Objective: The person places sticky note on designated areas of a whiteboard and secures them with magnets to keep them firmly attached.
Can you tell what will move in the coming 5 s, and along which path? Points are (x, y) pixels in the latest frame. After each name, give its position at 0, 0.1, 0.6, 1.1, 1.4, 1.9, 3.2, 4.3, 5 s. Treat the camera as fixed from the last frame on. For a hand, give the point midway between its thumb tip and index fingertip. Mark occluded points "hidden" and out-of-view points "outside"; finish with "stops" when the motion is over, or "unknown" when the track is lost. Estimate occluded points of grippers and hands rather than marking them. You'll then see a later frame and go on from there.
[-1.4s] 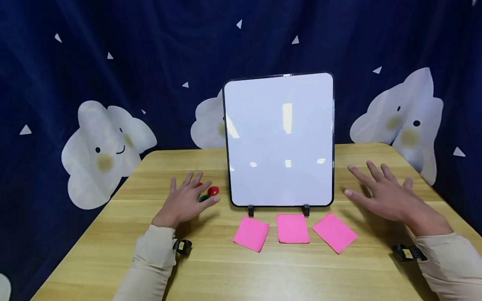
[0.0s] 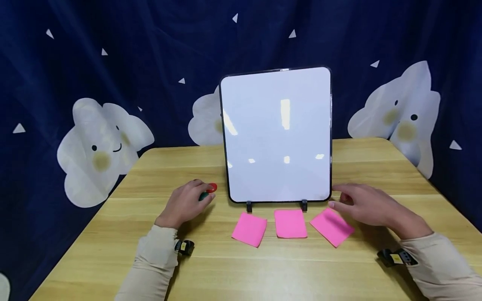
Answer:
left hand: (210, 194) (210, 194) (208, 196) (205, 197) (205, 197) (203, 198) stops
right hand: (329, 197) (329, 200) (329, 215) (331, 221) (329, 220) (326, 221) (331, 217) (331, 212) (330, 208)

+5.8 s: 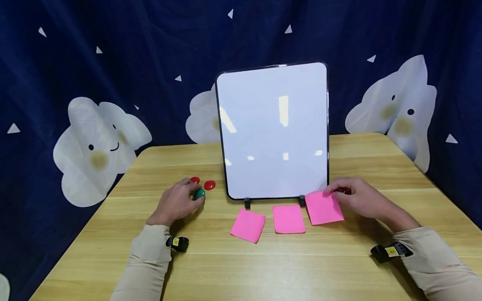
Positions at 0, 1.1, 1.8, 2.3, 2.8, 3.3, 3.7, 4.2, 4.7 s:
pink sticky note: (324, 207) (321, 195) (321, 187) (321, 183) (320, 176) (316, 165) (314, 158) (311, 152) (311, 149)
right hand: (328, 194) (329, 185) (330, 179) (328, 172) (326, 163) (323, 154) (323, 146) (320, 140) (322, 137)

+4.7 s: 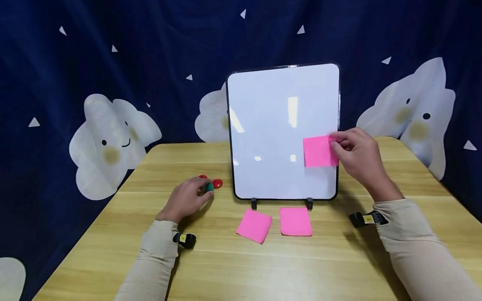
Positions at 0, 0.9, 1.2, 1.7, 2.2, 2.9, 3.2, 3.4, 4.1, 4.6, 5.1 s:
round green magnet: (209, 187) (210, 183) (210, 184) (210, 184) (211, 184) (214, 179) (215, 174) (217, 171) (232, 164) (244, 162) (253, 157)
left hand: (209, 190) (210, 184) (211, 184) (211, 185) (212, 185) (216, 181) (215, 175) (218, 172) (233, 164) (245, 163) (254, 159)

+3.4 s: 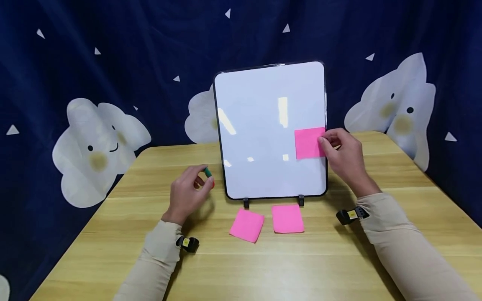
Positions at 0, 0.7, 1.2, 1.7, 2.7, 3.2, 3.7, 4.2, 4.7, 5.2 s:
round green magnet: (207, 172) (222, 165) (233, 162) (242, 157) (258, 150) (269, 144) (282, 140) (295, 140) (301, 134) (305, 134)
left hand: (208, 173) (222, 165) (234, 163) (243, 159) (259, 151) (269, 144) (283, 140) (297, 140) (302, 133) (308, 132)

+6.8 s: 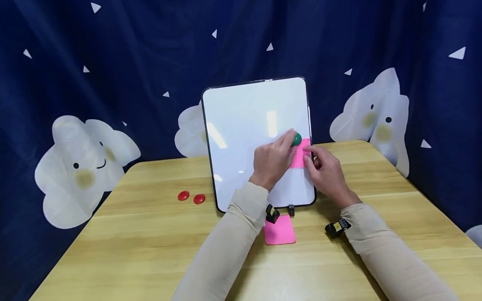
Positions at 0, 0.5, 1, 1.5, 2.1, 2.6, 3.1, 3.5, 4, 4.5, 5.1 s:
left hand: (296, 139) (284, 150) (266, 171) (255, 183) (241, 184) (209, 172) (194, 175) (186, 182) (184, 190) (184, 194) (182, 196)
right hand: (305, 153) (308, 153) (312, 155) (297, 167) (280, 193) (273, 209) (275, 219) (275, 222) (279, 224) (275, 223) (276, 231)

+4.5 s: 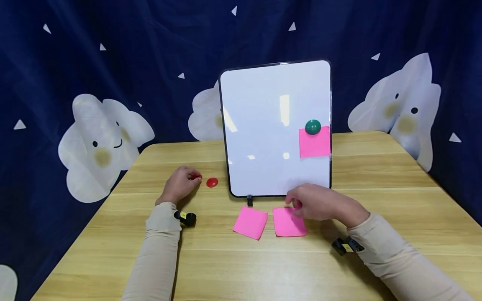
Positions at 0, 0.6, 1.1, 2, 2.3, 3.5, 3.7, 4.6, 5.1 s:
pink sticky note: (289, 222) (289, 227) (286, 230) (289, 224) (289, 222) (288, 210) (287, 206) (284, 196) (281, 189)
round red magnet: (197, 177) (195, 178) (195, 178) (194, 178) (195, 178) (194, 171) (194, 170) (202, 166) (205, 164)
left hand: (198, 179) (196, 180) (196, 180) (196, 180) (196, 179) (195, 170) (195, 168) (203, 166) (208, 164)
right hand: (290, 212) (290, 220) (290, 221) (292, 211) (292, 210) (290, 202) (290, 200) (290, 192) (288, 187)

